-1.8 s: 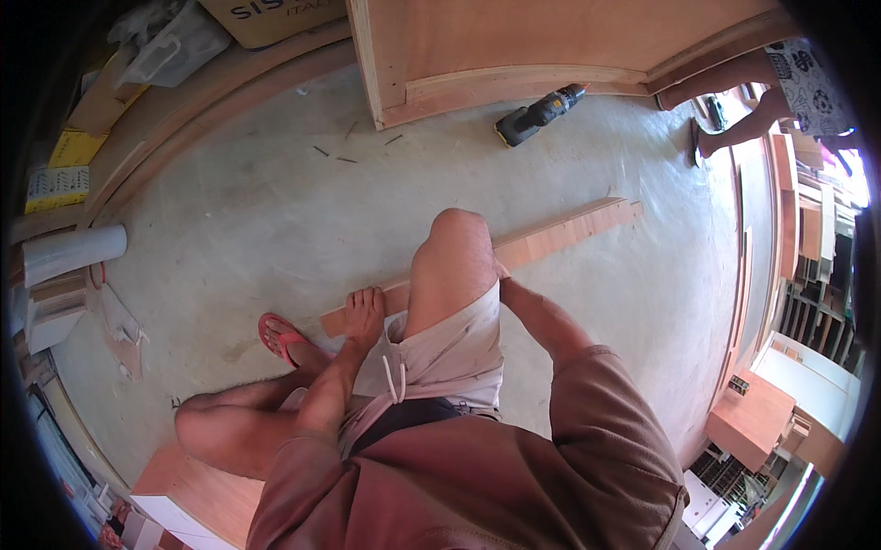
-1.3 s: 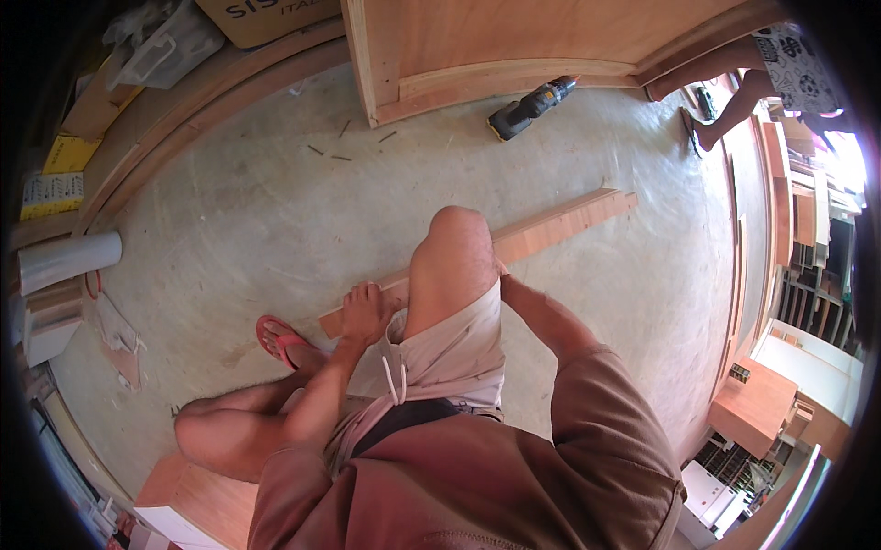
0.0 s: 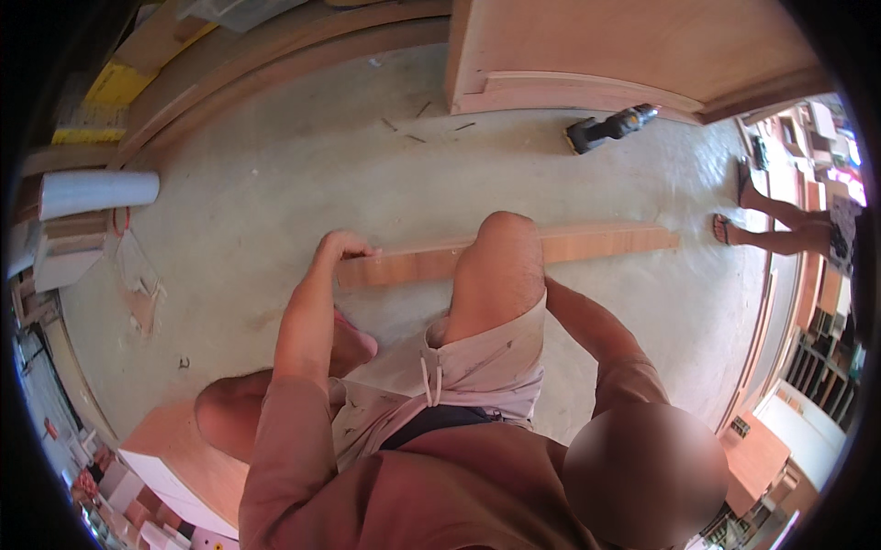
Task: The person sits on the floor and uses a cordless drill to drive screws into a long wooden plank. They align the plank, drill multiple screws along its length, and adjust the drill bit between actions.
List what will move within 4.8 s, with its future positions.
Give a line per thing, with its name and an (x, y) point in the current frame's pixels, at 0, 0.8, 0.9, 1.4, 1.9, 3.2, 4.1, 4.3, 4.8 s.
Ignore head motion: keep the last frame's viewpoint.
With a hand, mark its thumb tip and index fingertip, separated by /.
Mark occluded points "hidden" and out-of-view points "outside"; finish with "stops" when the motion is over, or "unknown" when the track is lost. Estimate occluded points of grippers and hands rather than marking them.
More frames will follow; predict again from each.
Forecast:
long wooden plank: (542, 247) (483, 223) (486, 222) (481, 220) (476, 219) (535, 237) (522, 233) stops
left hand: (385, 255)/(371, 261) (374, 207)/(360, 210) (377, 205)/(362, 206) (379, 220)/(376, 195) (374, 233)/(377, 200) (378, 234)/(377, 209) unknown
right hand: (507, 276)/(510, 258) (487, 230)/(488, 210) (490, 229)/(491, 211) (489, 227)/(490, 210) (484, 226)/(490, 210) (492, 227)/(487, 209) (481, 232)/(481, 216) unknown

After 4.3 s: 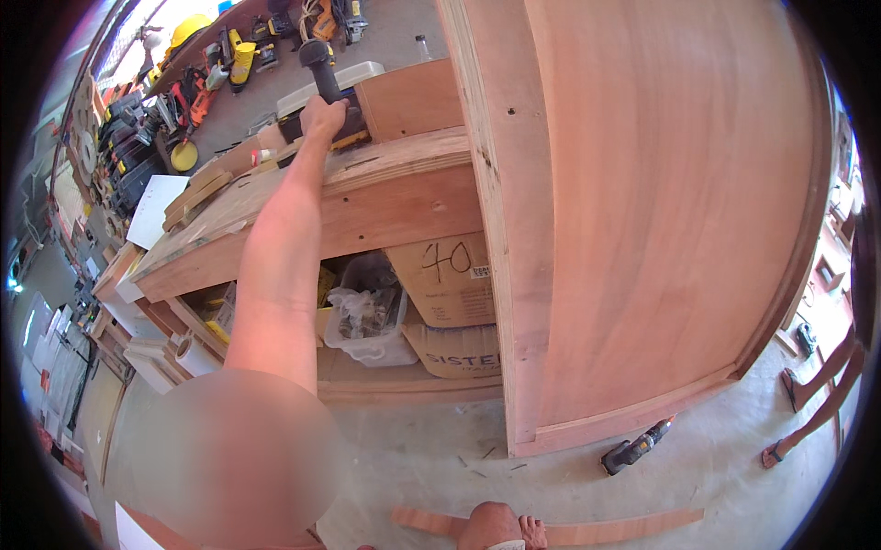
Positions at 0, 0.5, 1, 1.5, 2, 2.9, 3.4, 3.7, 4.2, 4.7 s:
gray and yellow cordless drill: (328, 85) (209, 148) (289, 466) (362, 522) (341, 540) (369, 547) (385, 536) (385, 531) (393, 529) (398, 529)
metal driver bit: hidden hidden hidden hidden (370, 493) (410, 509) (414, 509) stops
left hand: (343, 101)/(323, 107) (230, 133)/(224, 140) (289, 482)/(272, 440) (369, 532)/(352, 511) (352, 549)/(334, 534) outside/(373, 523) (392, 543)/(386, 516) (389, 540)/(387, 511) (391, 536)/(395, 507) (395, 534)/(397, 509)

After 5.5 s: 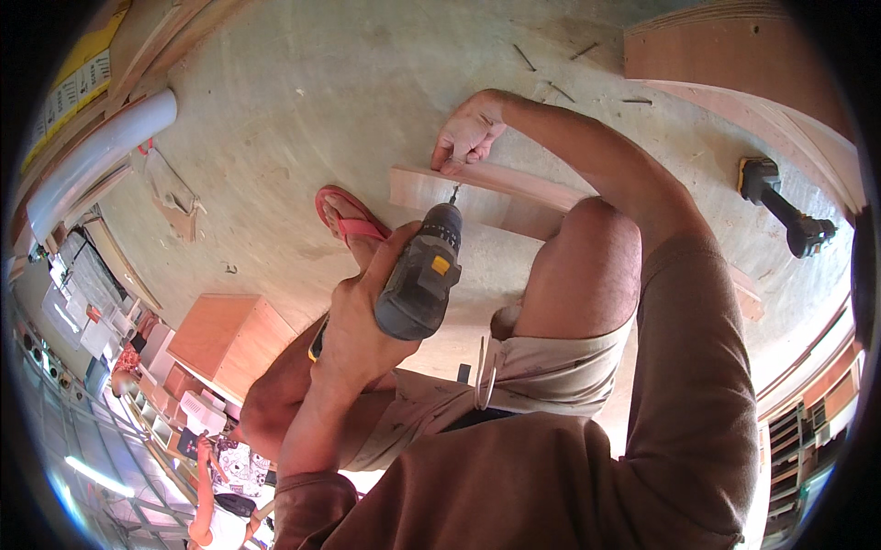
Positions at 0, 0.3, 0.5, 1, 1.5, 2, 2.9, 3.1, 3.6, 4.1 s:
gray and yellow cordless drill: (425, 275) (426, 276) (426, 276) (429, 278) (431, 279) (430, 270) (434, 266) (434, 265) (429, 250) (431, 259)
left hand: (418, 306)/(411, 226) (422, 304)/(413, 226) (423, 302)/(415, 228) (425, 299)/(416, 229) (425, 300)/(419, 230) (431, 296)/(422, 223) (436, 291)/(425, 221) (438, 289)/(428, 220) stops
right hand: (447, 179)/(441, 182) (444, 180)/(447, 178) (448, 180)/(449, 177) (442, 180)/(451, 178) (451, 175)/(446, 181) (445, 178)/(448, 174) (454, 174)/(451, 170) (448, 174)/(448, 174) (438, 176)/(436, 180) (429, 157)/(429, 153)

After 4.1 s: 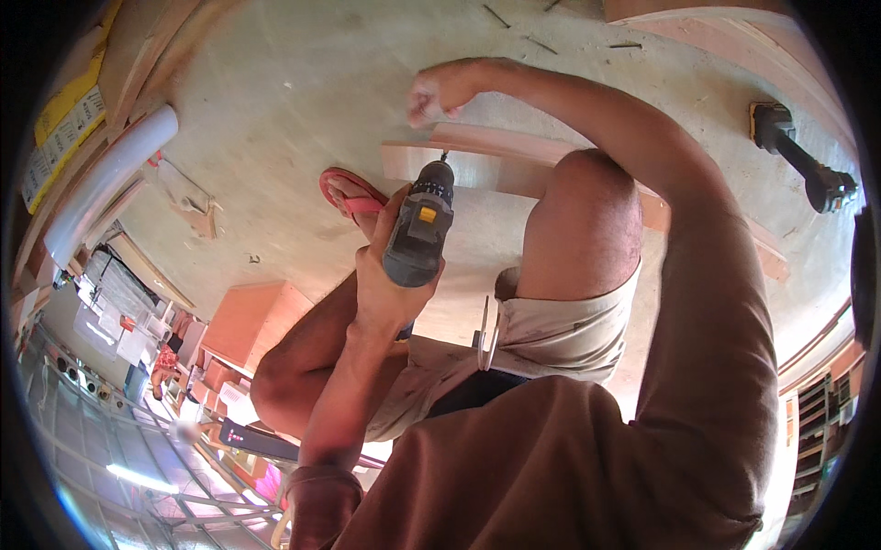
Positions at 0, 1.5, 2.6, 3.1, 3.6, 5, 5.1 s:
long wooden plank: (548, 168) (548, 168) (640, 210) (636, 210) (638, 204) (645, 196) (645, 197)
gray and yellow cordless drill: (421, 228) (432, 203) (418, 203) (428, 217) (487, 269) (520, 228) (523, 234)
dark screw: (541, 45) (547, 40) (570, 178) (567, 176) (555, 174) stops
metal driver bit: (443, 157) hidden hidden hidden (549, 208) hidden hidden
left hand: (436, 253)/(410, 187) (446, 226)/(421, 171) (434, 231)/(418, 192) (439, 234)/(421, 187) (497, 287)/(496, 222) (523, 260)/(523, 193) (525, 263)/(528, 195)
right hand: (418, 129)/(419, 125) (548, 48)/(553, 35) (578, 175)/(573, 170) (574, 175)/(569, 173) (556, 177)/(555, 169) (554, 177)/(553, 161) (554, 179)/(552, 162)

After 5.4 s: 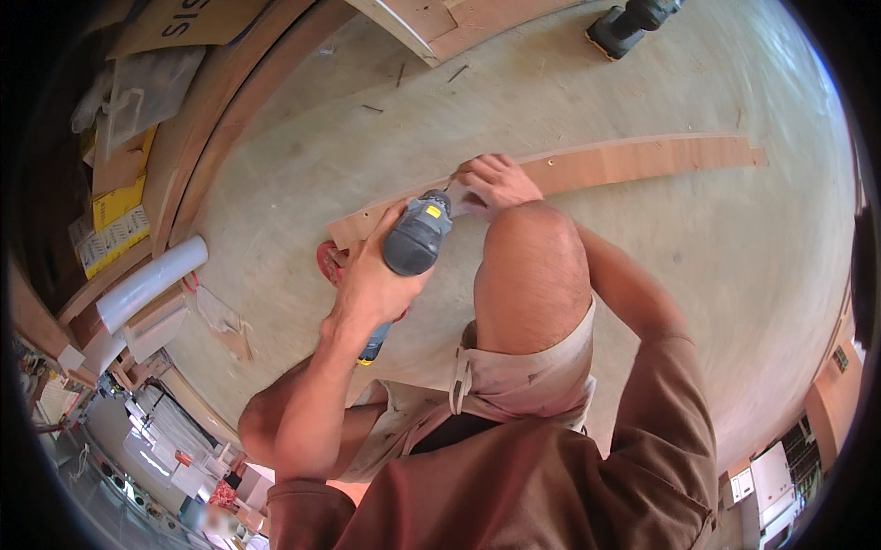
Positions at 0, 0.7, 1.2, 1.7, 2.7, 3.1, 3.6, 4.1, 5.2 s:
long wooden plank: (548, 173) (526, 177) (549, 175) (552, 176) (586, 174) (592, 176) (591, 179) (592, 181) (598, 184)
gray and yellow cordless drill: (418, 234) (431, 245) (418, 244) (425, 251) (406, 243) (414, 245) (415, 248) (406, 241) (413, 251)
dark screw: (449, 184) (439, 183) (443, 187) (448, 186) (464, 189) (468, 191) (468, 196) (466, 198) (462, 202)
metal driver bit: hidden hidden hidden (444, 194) (456, 196) (461, 199) (463, 202) hidden hidden
left hand: (428, 255)/(411, 199) (430, 274)/(415, 211) (425, 272)/(413, 209) (424, 272)/(416, 206) (413, 271)/(413, 205) (418, 276)/(418, 208) (425, 276)/(417, 213) (425, 274)/(416, 238) (436, 272)/(429, 265)
right hand: (473, 202)/(460, 178) (548, 178)/(528, 147) (575, 172)/(560, 146) (576, 174)/(563, 151) (573, 170)/(561, 149) (568, 177)/(565, 154) (570, 184)/(568, 155) (575, 186)/(570, 158) (570, 194)/(568, 166)

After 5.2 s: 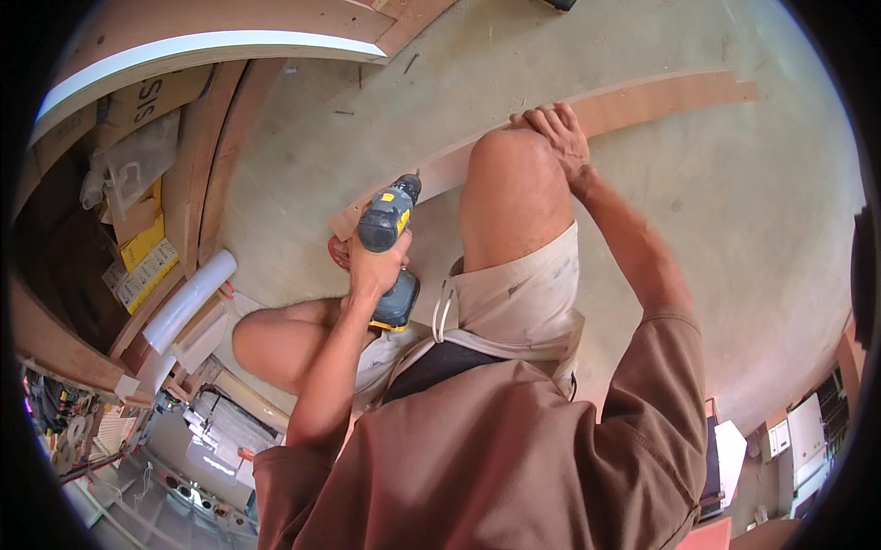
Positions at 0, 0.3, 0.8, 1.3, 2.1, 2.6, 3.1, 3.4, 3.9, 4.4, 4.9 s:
long wooden plank: (537, 129) (523, 124) (526, 122) (532, 128) (507, 144) (491, 148) (551, 103) (556, 108) stops
gray and yellow cordless drill: (387, 217) (380, 194) (379, 196) (392, 217) (402, 226) (402, 202) (375, 203) (331, 254) (331, 258) (318, 300) (329, 309)
metal driver bit: hidden hidden hidden (409, 166) (413, 169) hidden hidden hidden (455, 127) (329, 144) (294, 223)
left hand: (407, 230)/(402, 226) (399, 213)/(397, 215) (399, 216)/(395, 217) (406, 231)/(382, 188) (416, 247)/(389, 191) (414, 216)/(392, 175) (397, 225)/(376, 189) (357, 267)/(345, 242) (361, 260)/(357, 254) (342, 314)/(332, 277) (357, 324)/(313, 272)
right hand: (522, 141)/(513, 117) (514, 128)/(505, 105) (543, 132)/(538, 98) (555, 138)/(549, 112) (577, 146)/(570, 120) (569, 132)/(564, 106) (562, 111)/(553, 77) (541, 96)/(537, 72) (444, 108)/(448, 106) (329, 146)/(321, 125) (286, 170)/(274, 192)

